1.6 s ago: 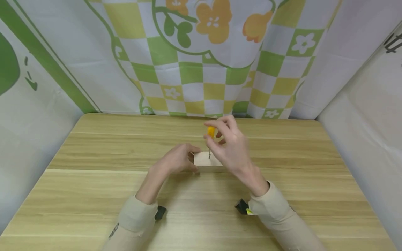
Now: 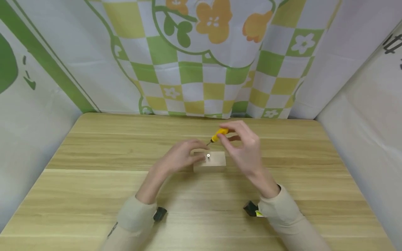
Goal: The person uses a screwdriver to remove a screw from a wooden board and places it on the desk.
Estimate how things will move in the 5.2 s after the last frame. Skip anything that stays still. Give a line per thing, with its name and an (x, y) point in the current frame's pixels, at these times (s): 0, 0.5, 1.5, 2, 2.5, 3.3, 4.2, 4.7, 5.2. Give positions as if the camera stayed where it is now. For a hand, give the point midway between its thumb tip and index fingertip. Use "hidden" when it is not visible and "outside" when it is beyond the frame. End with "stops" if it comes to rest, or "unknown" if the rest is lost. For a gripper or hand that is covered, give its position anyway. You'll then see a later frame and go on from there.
yellow-handled screwdriver: (216, 137) (225, 133) (236, 136) (241, 141) (243, 147) (246, 155) (245, 163) (245, 166) (245, 167)
small metal screw: (209, 157) (208, 157) hidden hidden hidden hidden hidden (184, 166) (182, 165)
left hand: (201, 152) (204, 156) (205, 154) (194, 150) (183, 152) (184, 158) (187, 159) (181, 165) (180, 166)
right hand: (214, 131) (224, 134) (236, 144) (242, 148) (242, 154) (245, 161) (241, 167) (239, 170) (237, 171)

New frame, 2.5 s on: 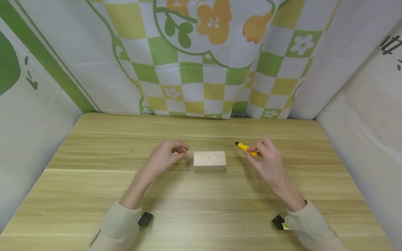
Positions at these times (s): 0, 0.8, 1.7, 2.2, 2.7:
yellow-handled screwdriver: (242, 146) (246, 155) (245, 163) (245, 165) (245, 166)
left hand: (184, 152) (185, 158) (187, 159) (182, 164) (180, 166)
right hand: (242, 153) (245, 160) (240, 166) (239, 170) (237, 170)

